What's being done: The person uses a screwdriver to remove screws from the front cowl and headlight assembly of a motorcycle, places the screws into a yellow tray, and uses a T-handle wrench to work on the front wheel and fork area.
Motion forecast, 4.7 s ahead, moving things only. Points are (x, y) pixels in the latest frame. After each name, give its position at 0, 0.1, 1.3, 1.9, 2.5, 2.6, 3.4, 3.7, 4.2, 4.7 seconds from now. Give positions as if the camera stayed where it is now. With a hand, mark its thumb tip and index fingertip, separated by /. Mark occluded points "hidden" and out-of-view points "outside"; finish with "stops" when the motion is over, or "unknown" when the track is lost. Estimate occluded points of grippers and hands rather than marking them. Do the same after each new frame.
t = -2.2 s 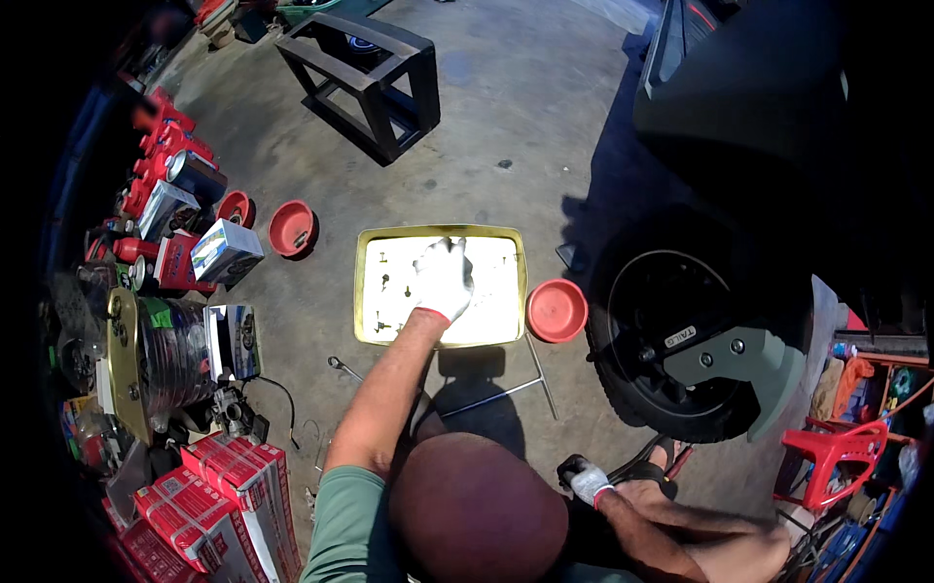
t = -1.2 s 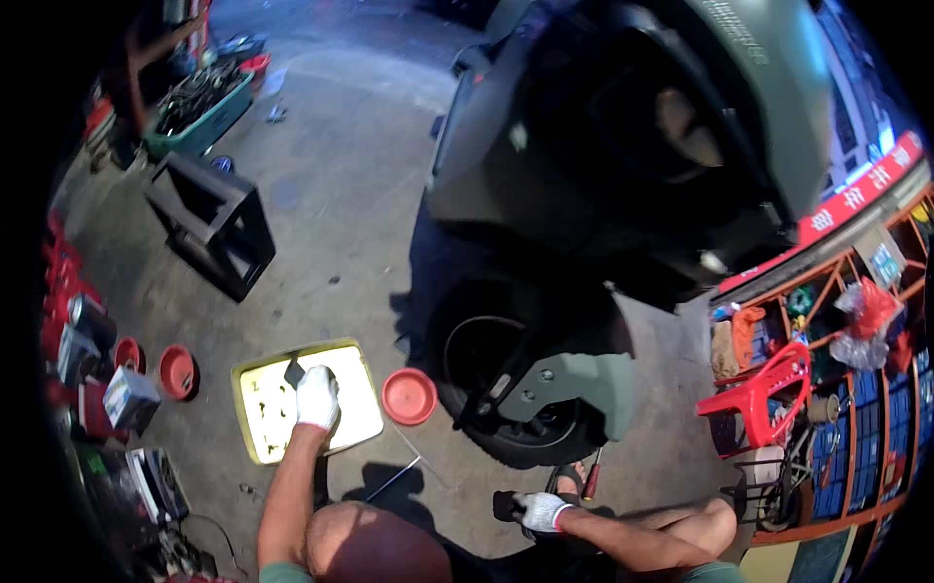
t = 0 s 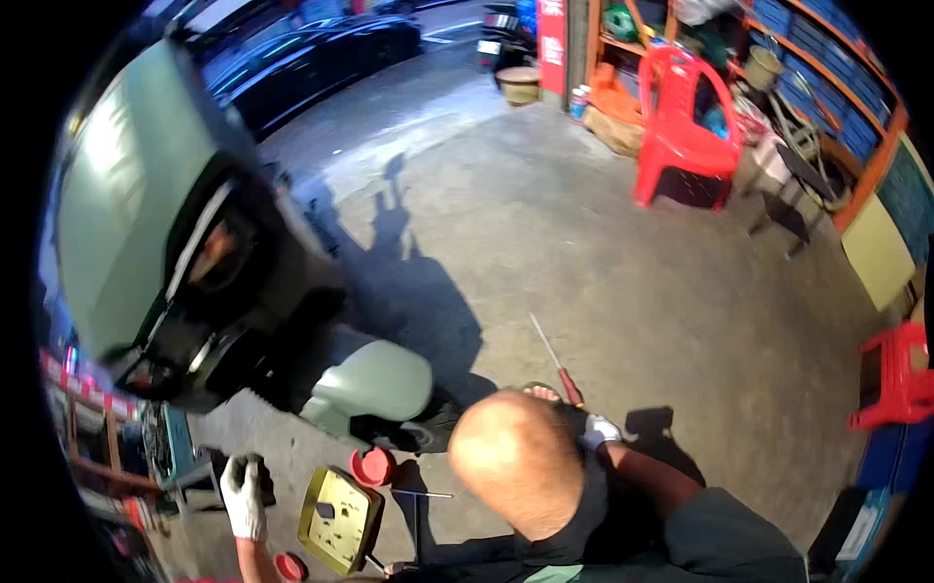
red-handled screwdriver: (559, 367) (559, 367) (518, 346) (510, 343) (467, 311) (464, 307) (454, 279) (454, 279) (458, 262) (469, 254)
small dark screw: hidden hidden (353, 325) (348, 327) (332, 305) (332, 304) hidden hidden hidden hidden
left hand: (258, 437)/(262, 441) (266, 442)/(270, 445) (328, 322)/(343, 316) (333, 329)/(349, 325) (321, 314)/(327, 308) (325, 314)/(327, 313) (347, 295)/(360, 290) (340, 291)/(356, 291) (339, 285)/(358, 281) (346, 274)/(364, 273)
right hand: (586, 441)/(595, 429) (595, 453)/(605, 440) (599, 372)/(581, 333) (588, 370)/(574, 334) (553, 341)/(532, 298) (548, 338)/(523, 295) (535, 317)/(496, 258) (531, 300)/(511, 269) (566, 279)/(541, 224) (577, 244)/(569, 198)

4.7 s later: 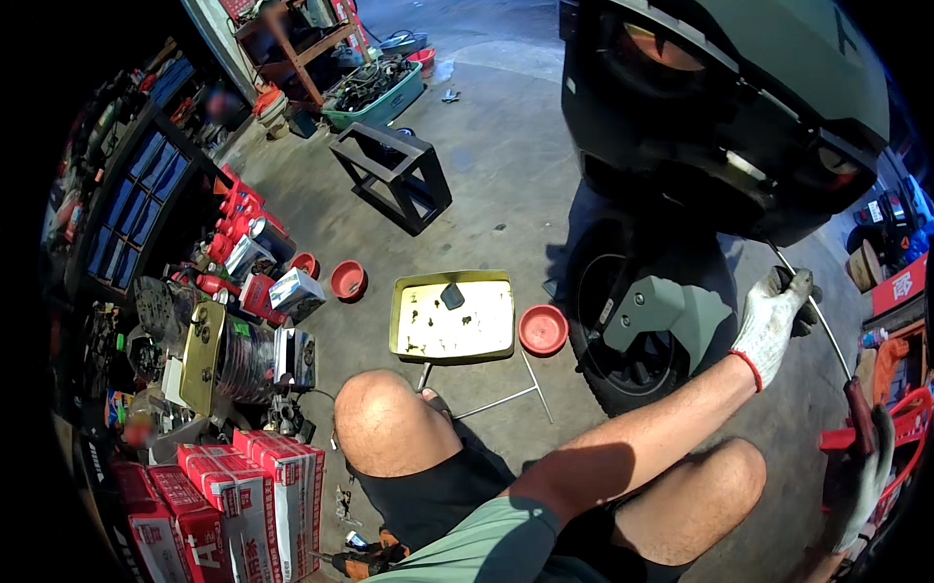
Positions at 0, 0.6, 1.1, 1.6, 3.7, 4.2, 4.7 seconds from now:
left hand: (806, 271)/(808, 285) (804, 269)/(806, 281) (795, 268)/(796, 271) (793, 263)/(796, 273) (406, 284)/(403, 284) (506, 299)/(508, 293) (490, 282)/(484, 280)
right hand: (873, 446)/(881, 413) (870, 450)/(886, 414) (884, 434)/(863, 424) (874, 452)/(883, 418) unknown

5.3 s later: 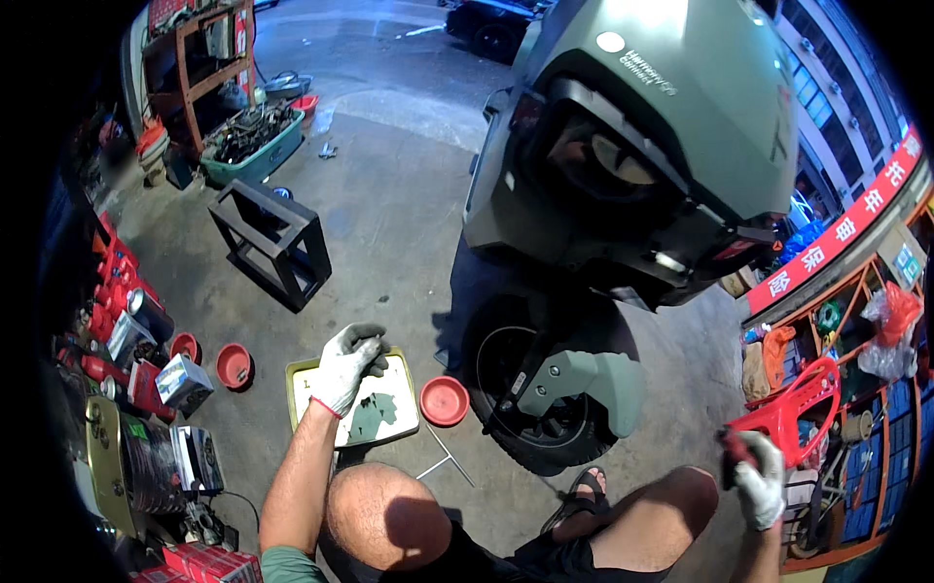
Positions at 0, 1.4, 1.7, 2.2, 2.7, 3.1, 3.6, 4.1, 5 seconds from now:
red-handled screwdriver: (737, 446) (533, 463) (534, 464) (531, 457) (497, 467) (512, 454) (500, 428) (445, 378) (428, 350)
small dark screw: hidden (419, 321) (428, 318) (424, 315) (531, 305) (549, 294) hidden hidden hidden
left hand: (378, 339)/(380, 335) (407, 303)/(420, 310) (416, 303)/(430, 309) (416, 299)/(428, 301) (535, 288)/(538, 303) (559, 276)/(557, 285) (563, 272)/(561, 288) (399, 274)/(412, 277) (317, 469)/(291, 399)
right hand: (734, 472)/(741, 436) (571, 515)/(563, 487) (571, 511)/(564, 483) (559, 512)/(573, 478) (498, 504)/(475, 484) (515, 487)/(482, 459) (491, 471)/(462, 432) (436, 408)/(411, 365) (447, 321)/(420, 331)

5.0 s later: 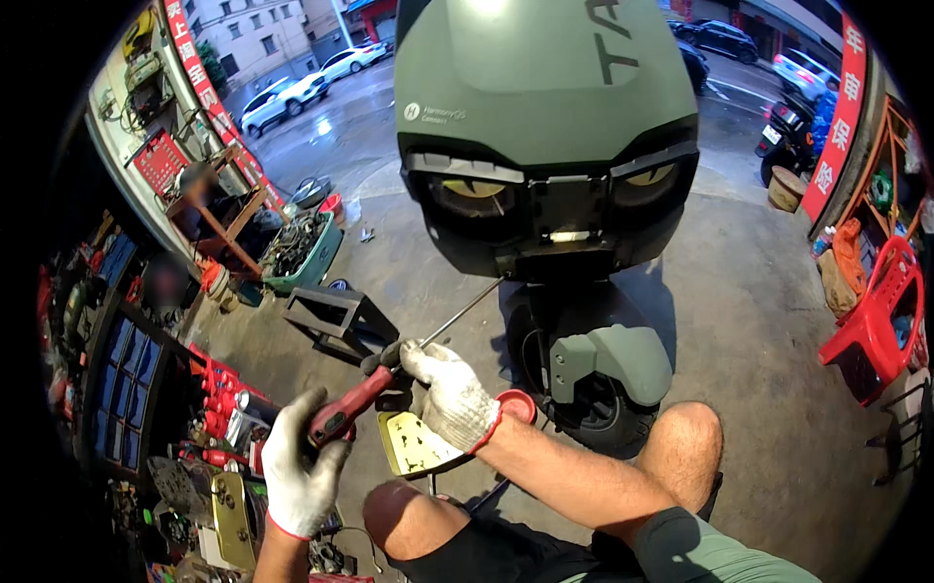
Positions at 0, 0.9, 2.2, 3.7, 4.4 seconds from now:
left hand: (339, 442)/(322, 405) (345, 430)/(323, 392) (363, 443)/(341, 399) (322, 408)/(328, 391) (337, 424)/(327, 400)
right hand: (408, 344)/(391, 355) (429, 329)/(410, 340) (442, 323)/(428, 339) (442, 311)/(429, 327) (432, 327)/(419, 340)

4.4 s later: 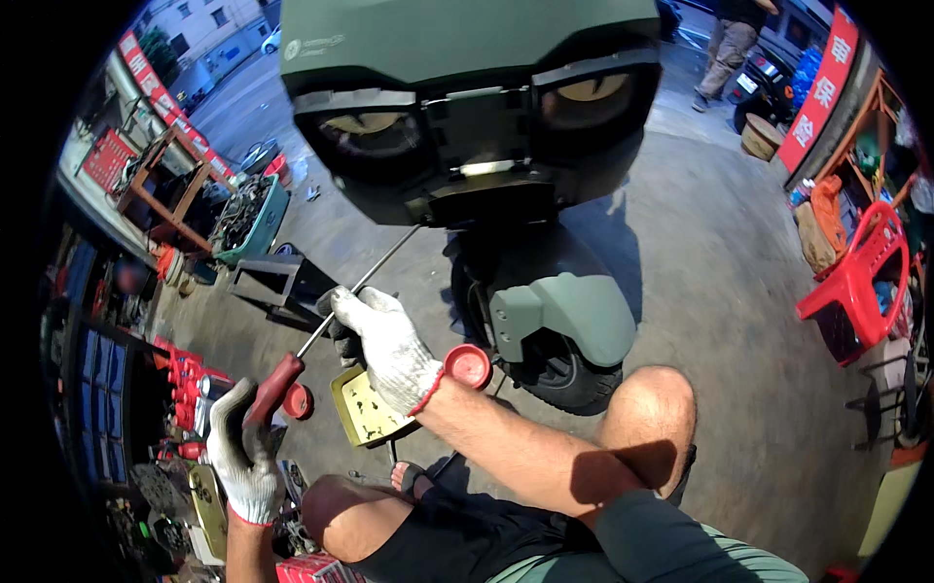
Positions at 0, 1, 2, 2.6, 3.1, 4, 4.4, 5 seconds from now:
red-handled screwdriver: (306, 347) (286, 373) (460, 383) (477, 391) (472, 392) (490, 396) (487, 396) (495, 399)
left hand: (248, 416)/(239, 388) (369, 417)/(365, 403) (387, 405)/(388, 404) (411, 399)/(410, 397) (397, 395)/(397, 395) (400, 372)/(406, 375) (412, 383)/(408, 381) (404, 384)/(408, 386)
right hand: (339, 292)/(327, 308) (273, 393)/(277, 358) (439, 411)/(444, 396) (458, 419)/(462, 407) (456, 420)/(457, 409) (469, 427)/(474, 416) (466, 428)/(471, 416) (476, 435)/(483, 421)

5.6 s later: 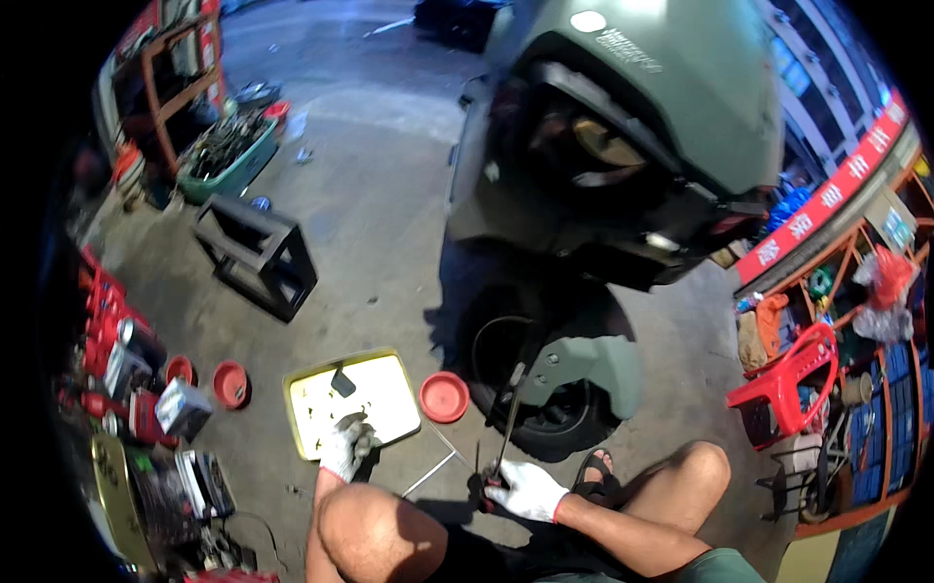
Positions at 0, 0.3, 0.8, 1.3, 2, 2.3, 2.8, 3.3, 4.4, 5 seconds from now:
red-handled screwdriver: (504, 445) (536, 426) (563, 444) (563, 485) (823, 396) (838, 295) (794, 215) (708, 117) (656, 92) (645, 54)
left hand: (357, 424)/(365, 417) (371, 402)/(378, 389) (387, 399)/(395, 400) (575, 430)/(558, 453) (864, 285)/(861, 307) (816, 205)/(827, 221) (716, 72)/(713, 73) (701, 45)/(703, 48) unknown
right hand: (490, 488)/(499, 480) (575, 464)/(575, 452) (601, 467)/(592, 466) (589, 504)/(573, 505) (836, 424)/(823, 411) (846, 309)/(840, 306) (796, 215)/(791, 217) (714, 120)/(710, 122) (677, 96)/(657, 95) (664, 54)/(644, 54)

